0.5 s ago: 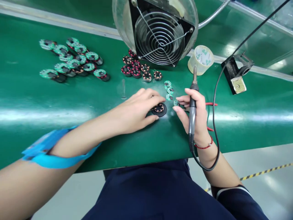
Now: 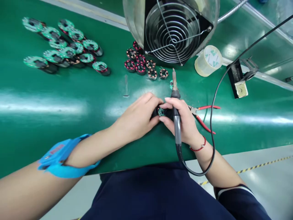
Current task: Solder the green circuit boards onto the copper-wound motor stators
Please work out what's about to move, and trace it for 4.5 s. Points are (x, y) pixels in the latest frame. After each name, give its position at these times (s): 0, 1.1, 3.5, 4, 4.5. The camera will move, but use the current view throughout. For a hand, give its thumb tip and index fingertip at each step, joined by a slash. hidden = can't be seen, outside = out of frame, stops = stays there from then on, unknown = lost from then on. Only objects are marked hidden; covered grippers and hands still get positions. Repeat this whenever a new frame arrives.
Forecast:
soldering iron: (177, 116) (172, 112) (197, 137) (198, 135) (200, 134)
copper-wound stator: (157, 111) hidden (163, 111) stops
left hand: (158, 115)/(162, 110) (160, 108)/(159, 110) (156, 107)/(153, 110) stops
right hand: (159, 118)/(162, 101) (162, 107)/(156, 96) (180, 133)/(176, 120) unknown

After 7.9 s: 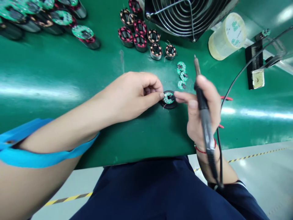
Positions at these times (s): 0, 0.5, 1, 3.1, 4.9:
soldering iron: (204, 113) (185, 106) (185, 107) (228, 124) (231, 126)
left hand: (162, 94)/(159, 99) (158, 93)/(158, 95) (164, 93)/(165, 97) (162, 89)/(161, 96) (161, 90)/(162, 97)
right hand: (188, 105)/(195, 77) (168, 100)/(169, 83) (171, 102)/(171, 81) (208, 118)/(197, 103) (206, 119)/(214, 93)

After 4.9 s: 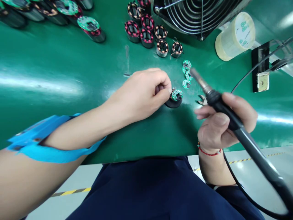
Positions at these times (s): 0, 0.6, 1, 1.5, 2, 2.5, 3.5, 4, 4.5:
soldering iron: (239, 130) (194, 107) (201, 109) (207, 111) (204, 128) (186, 117) (201, 111) (196, 115) (190, 117)
round green circuit board: (177, 95) (178, 95) (184, 97) (188, 97) (184, 106) (173, 95) (125, 55) (97, 31) (97, 31)
copper-wound stator: (175, 98) (175, 95) (172, 95) (168, 90) (180, 101) (173, 99) (129, 61) (103, 39) (103, 39)
red-wound stator: (133, 31) (133, 31) (133, 31) (133, 31) (133, 31) (133, 31) (149, 60) (180, 105) (180, 103)
left hand: (165, 89)/(166, 95) (168, 98)/(172, 93) (172, 99)/(171, 97) (176, 99)/(168, 95) (185, 103)/(190, 99) (176, 99)/(181, 96) (149, 66)/(150, 57) (171, 98)/(172, 95) (175, 99)/(168, 102)
right hand: (212, 121)/(223, 94) (175, 102)/(181, 83) (181, 104)/(193, 89) (183, 105)/(199, 91) (182, 115)/(191, 105) (174, 104)/(171, 88) (184, 105)/(191, 86) (172, 111)/(184, 86) (174, 107)/(178, 88)

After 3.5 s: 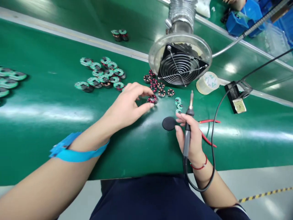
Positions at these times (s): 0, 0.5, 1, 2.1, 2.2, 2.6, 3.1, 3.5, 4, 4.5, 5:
soldering iron: (188, 131) (183, 134) (180, 135) (176, 136) (178, 137) (181, 133) (182, 128) (195, 120) (186, 117) (191, 123) (182, 128)
round green circuit board: (140, 101) (127, 91) stops
copper-wound stator: (141, 103) (129, 93) stops
red-wound stator: (152, 100) (171, 128) (172, 126) (169, 127) (169, 127) (171, 124) (171, 121) (172, 122) (171, 122) (169, 122) (167, 125)
round green circuit board: (178, 112) (178, 112) (178, 112) (178, 112) (178, 112) (178, 112) (178, 112) (178, 112) (178, 111) (176, 118) (169, 123)
left hand: (153, 103)/(153, 97) (166, 123)/(167, 120) (169, 123)/(164, 125) (169, 122)/(163, 127) (168, 121)/(163, 126) (168, 118)/(161, 125) (160, 108)/(155, 114) (169, 127)/(174, 120) (170, 127)/(170, 122) (161, 124)/(168, 118) (164, 119)/(165, 122)
right hand: (177, 127)/(178, 115) (167, 132)/(172, 116) (168, 129)/(169, 117) (166, 129)/(164, 120) (166, 129)/(165, 119) (169, 126)/(173, 115) (170, 125)/(171, 113) (185, 117)/(188, 105) (178, 114)/(181, 103) (176, 121)/(181, 107) (171, 126)/(172, 114)

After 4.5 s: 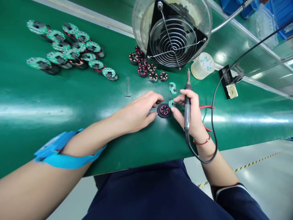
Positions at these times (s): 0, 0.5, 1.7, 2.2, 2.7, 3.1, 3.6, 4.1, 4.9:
soldering iron: (187, 109) (178, 114) (177, 114) (176, 113) (174, 116) (193, 126) (199, 134) (198, 134) (185, 123)
round green circuit board: (172, 104) (164, 110) (166, 110) (165, 108) (164, 106) (164, 109) stops
left hand: (155, 112)/(163, 106) (158, 106)/(160, 110) (158, 108)/(158, 109) (162, 108)/(161, 111) (162, 106)/(160, 109) stops
right hand: (171, 108)/(177, 92) (166, 114)/(167, 100) (163, 114)/(162, 97) (164, 109)/(161, 97) (165, 109)/(161, 101) (179, 119)/(180, 104) (180, 128)/(182, 117) (181, 128)/(184, 117) (173, 114)/(169, 98)

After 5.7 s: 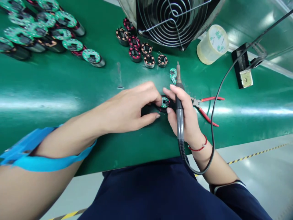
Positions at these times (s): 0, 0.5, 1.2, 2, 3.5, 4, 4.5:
soldering iron: (180, 111) (181, 112) (172, 124) (177, 111) hidden hidden (212, 128)
left hand: (155, 114)/(155, 110) (150, 106)/(160, 112) (160, 102)/(154, 106) (155, 98)/(154, 104) stops
right hand: (169, 108)/(165, 87) (171, 109)/(169, 88) (165, 116)/(152, 102) (162, 106)/(160, 84) unknown

